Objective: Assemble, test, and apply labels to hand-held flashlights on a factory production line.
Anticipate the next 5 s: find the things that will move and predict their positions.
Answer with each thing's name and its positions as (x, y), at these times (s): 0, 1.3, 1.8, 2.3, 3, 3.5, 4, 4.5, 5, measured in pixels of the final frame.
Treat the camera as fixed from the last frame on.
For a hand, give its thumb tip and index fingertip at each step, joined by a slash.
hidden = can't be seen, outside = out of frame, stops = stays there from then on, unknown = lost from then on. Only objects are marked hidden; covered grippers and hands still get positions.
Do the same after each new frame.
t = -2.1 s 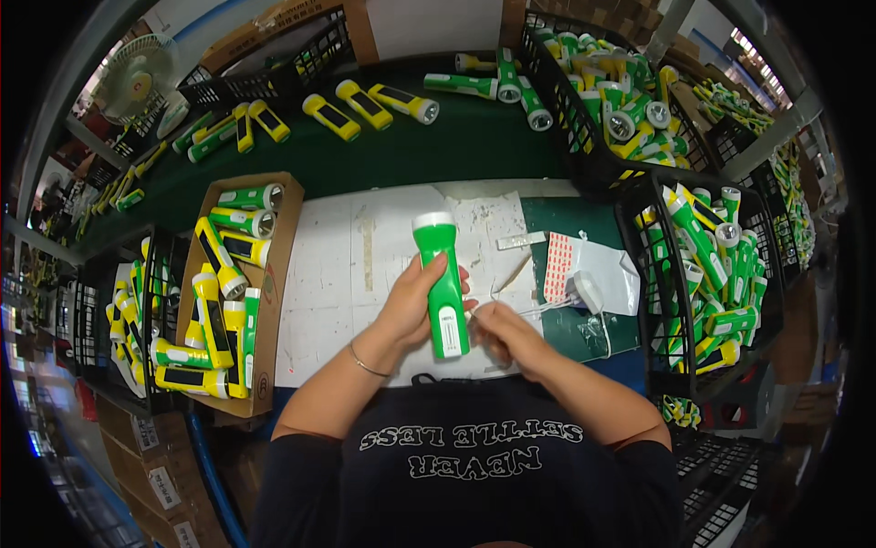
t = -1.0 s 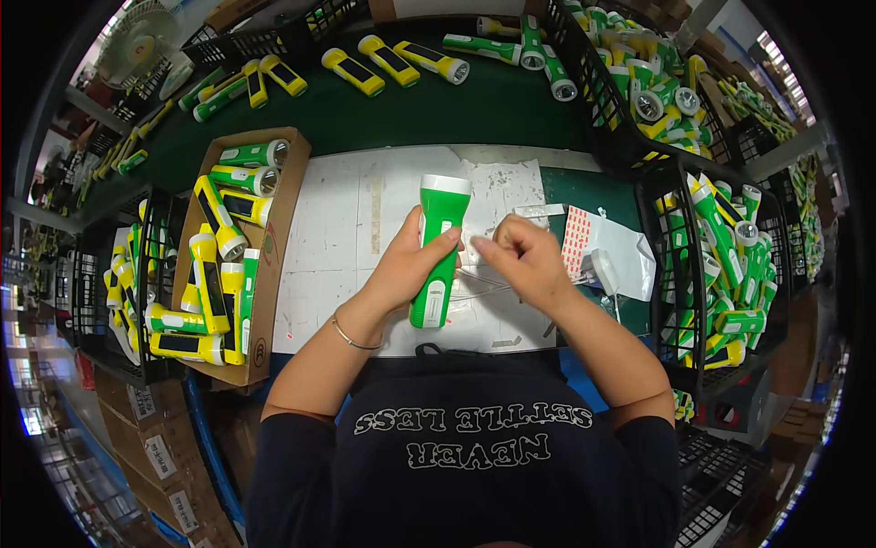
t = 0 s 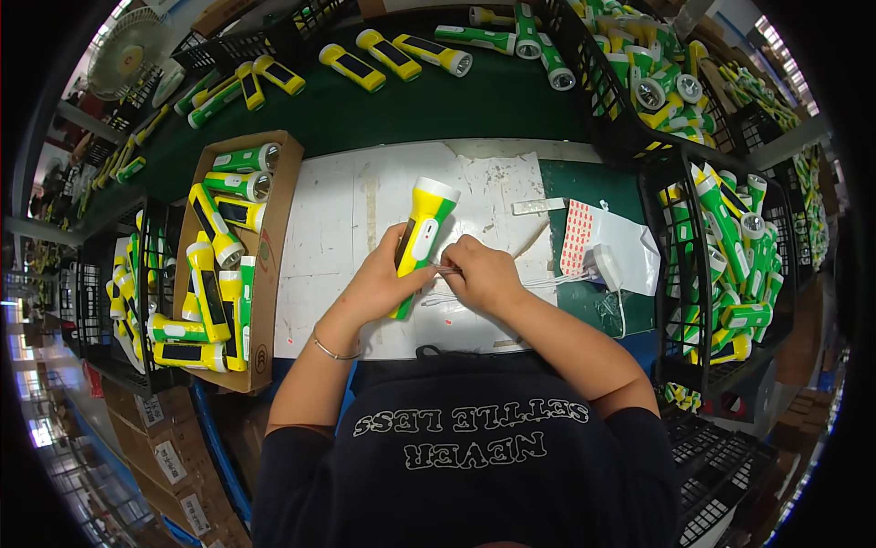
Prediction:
green and yellow flashlight: (420, 247) (444, 228) (448, 231) (406, 207) (744, 315) hidden hidden hidden hidden
green and yellow flashlight: (554, 63) (554, 63) (554, 63) (554, 63) (554, 63) (560, 64) (482, 193) (424, 219) (437, 229)
white multi-head charging cable: (458, 285) (481, 274) (480, 275) (489, 283) stops
left hand: (433, 274)/(414, 234) (438, 265)/(421, 213) (445, 269)/(425, 218) (433, 235)/(416, 194) (434, 214)/(450, 188) (412, 211)/(419, 192) (457, 173)/(487, 177) (411, 184)/(437, 194) (429, 193)/(450, 203)
right hand: (448, 273)/(451, 266) (467, 246)/(474, 252) (469, 243)/(477, 252) (448, 286)/(467, 234) (722, 304)/(732, 335) (556, 96)/(572, 74) (559, 170)/(517, 126) outside (632, 477)/(660, 474)

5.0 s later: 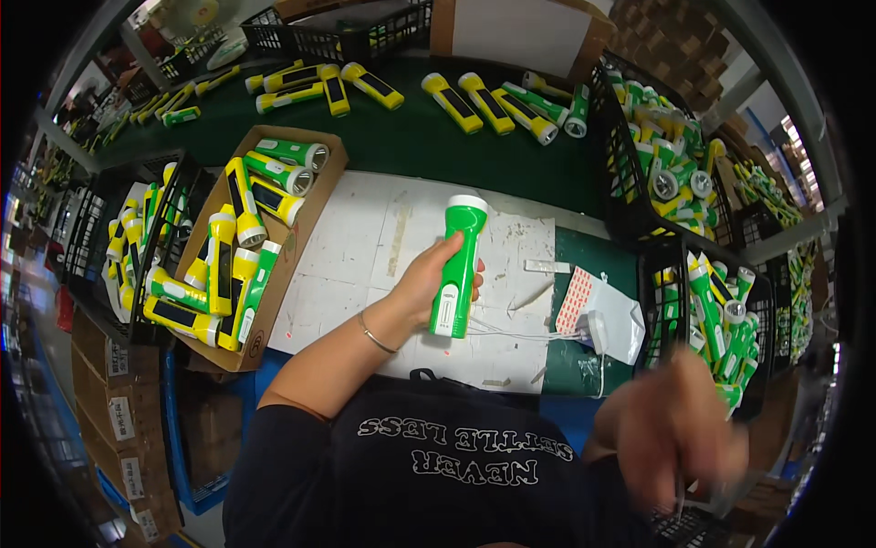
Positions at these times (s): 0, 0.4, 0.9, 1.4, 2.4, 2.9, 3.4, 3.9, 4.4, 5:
green and yellow flashlight: (457, 266) (463, 275) (448, 272) (451, 284) (447, 295) (452, 300) (454, 303) (443, 297) (451, 305) (461, 294)
flat metal blade tool: (546, 266) (546, 266) (546, 266) (546, 266) (544, 263) (524, 311) (496, 333) (516, 307) (512, 319) (497, 342)
left hand: (457, 233)/(472, 246) (467, 250)/(470, 253) (431, 230)/(458, 246) (452, 257)/(466, 258) (458, 289)/(455, 256) (470, 315)/(455, 262) (477, 346)/(460, 264) (454, 294)/(452, 258) (461, 303)/(460, 267) (481, 351)/(457, 251)
right hand: (615, 482)/(641, 475) (474, 309)/(482, 305) (453, 372)/(475, 369) (501, 268)/(519, 286) (548, 272)/(551, 262) (512, 337)/(526, 305) (519, 341)/(508, 322) (538, 347)/(519, 309) (516, 334)/(518, 312) (493, 354)/(491, 337)

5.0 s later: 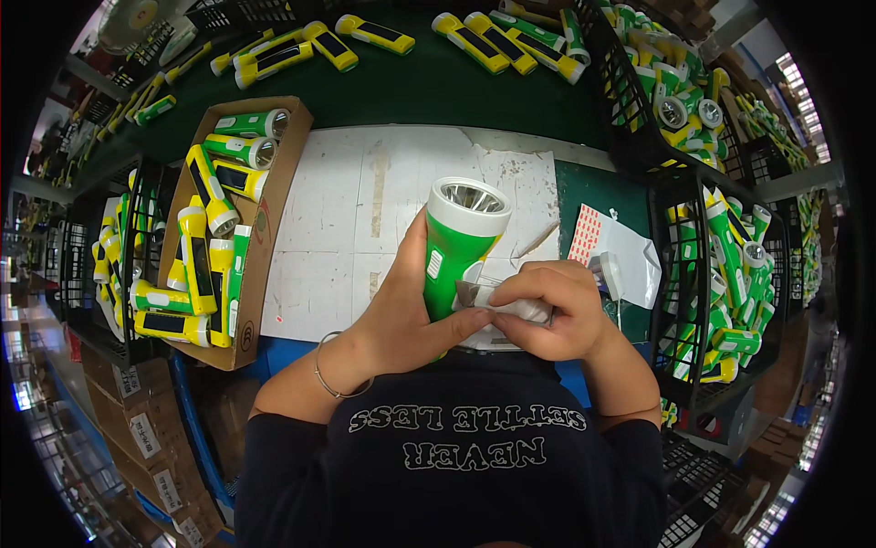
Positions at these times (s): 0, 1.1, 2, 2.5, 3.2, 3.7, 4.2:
green and yellow flashlight: (454, 258) (447, 270) (450, 264) (397, 234) (451, 211) (469, 187) (751, 343)
flat metal blade tool: (504, 301) (558, 211) stops
white multi-head charging cable: (497, 284) (497, 284) (466, 274) (456, 270) (480, 260) (495, 274) (495, 274)
left hand: (486, 321)/(445, 203) (437, 239)/(458, 218) (414, 290)/(422, 249) (404, 267)/(392, 224) (437, 247)/(425, 199) (472, 221)/(476, 182) (464, 153)/(456, 125)
right hand: (500, 321)/(497, 304) (544, 220)/(556, 189) (501, 295)/(489, 234) (440, 261)/(449, 249) (473, 229)/(473, 235) (465, 273)/(483, 231) (728, 330)/(729, 356)

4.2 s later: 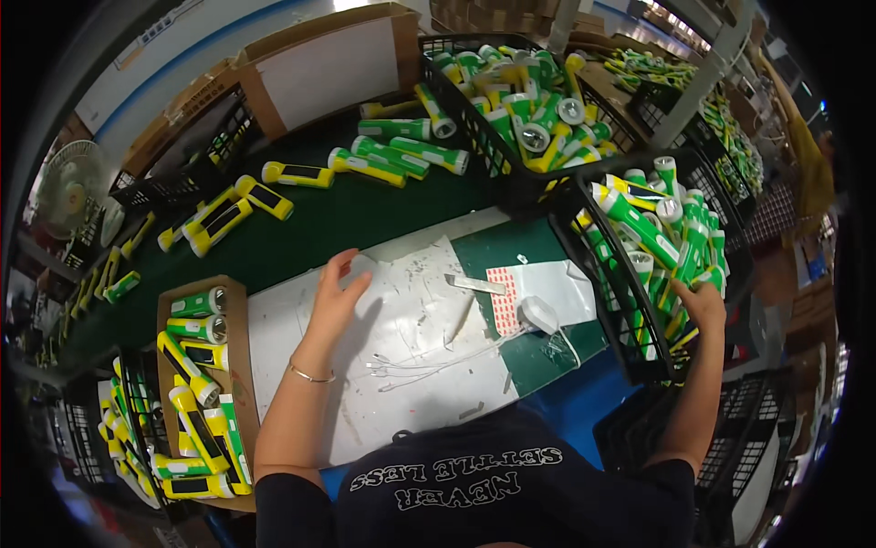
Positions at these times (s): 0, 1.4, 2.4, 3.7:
green and yellow flashlight: (430, 153) (369, 333) (367, 335) (384, 351)
left hand: (366, 278)/(353, 254) (350, 308)/(376, 306) (320, 309)/(350, 302) (368, 393)/(355, 359)
right hand: (676, 284)/(692, 302) (409, 304)/(398, 277) (423, 429)/(436, 419) (412, 368)/(380, 318)

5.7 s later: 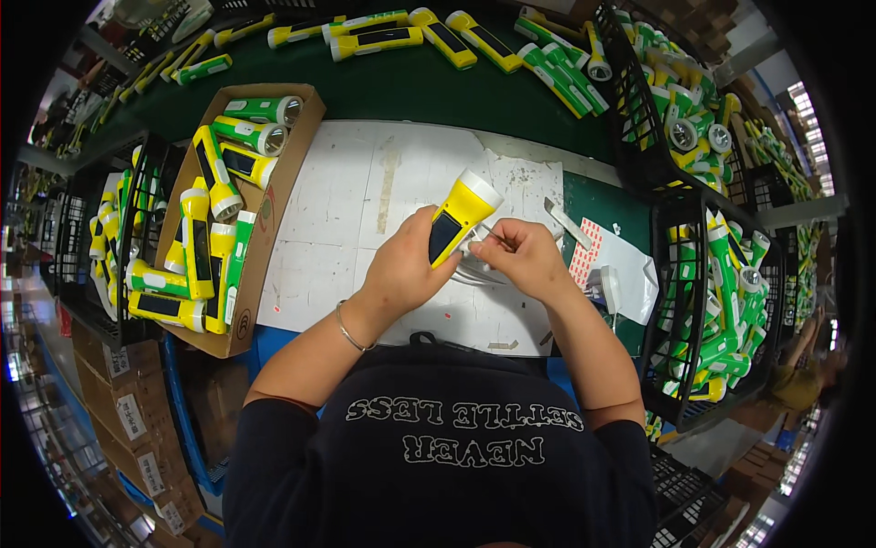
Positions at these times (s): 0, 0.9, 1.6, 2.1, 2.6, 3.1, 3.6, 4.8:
green and yellow flashlight: (458, 221) (494, 259) (500, 250) (477, 311) (475, 278) (464, 273) (450, 230) (760, 327)
white multi-head charging cable: (482, 269) (515, 272) stops
left hand: (456, 258)/(444, 217) (486, 310)/(486, 273) (481, 299)/(482, 243) (475, 360)/(503, 337) (486, 313)/(486, 280) (445, 235)/(504, 272) (446, 196)/(467, 216) (448, 181)/(484, 182)
right hand: (474, 250)/(487, 257) (511, 215)/(507, 217) (533, 211)/(520, 209) (530, 269)/(514, 246) (506, 204)/(504, 221) (517, 217)/(506, 193) (485, 286)/(481, 289) (752, 322)/(741, 346)

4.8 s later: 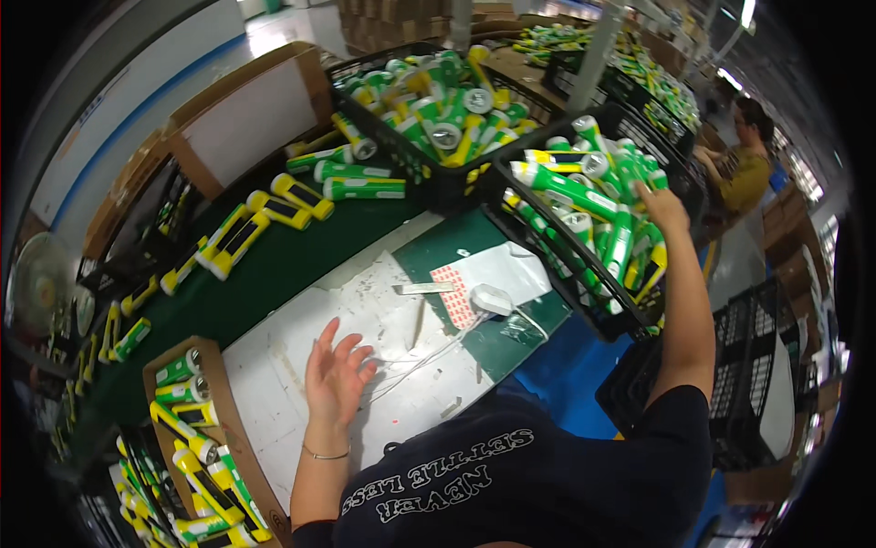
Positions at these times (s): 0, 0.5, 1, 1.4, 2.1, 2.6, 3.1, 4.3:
green and yellow flashlight: (364, 189) (370, 190) (353, 329) (358, 350) (352, 368) (338, 368) (344, 376) (346, 385)
white multi-head charging cable: (408, 367) (408, 367) (408, 367) (408, 367) (408, 367) (408, 367) (408, 367) (387, 382)
left hand: (312, 343)/(337, 321) (320, 352)/(332, 335) (326, 303)/(357, 305) (327, 325)/(354, 322) (317, 337)/(333, 328) (310, 342)/(315, 330) (328, 360)/(334, 345) (363, 387)/(339, 362)
right hand: (635, 185)/(649, 206) (395, 202)/(399, 183) (367, 367)/(387, 360) (392, 358)/(402, 362) (417, 425)/(427, 413) (397, 428)/(420, 402) (366, 381)/(399, 370) (367, 363)/(367, 354)

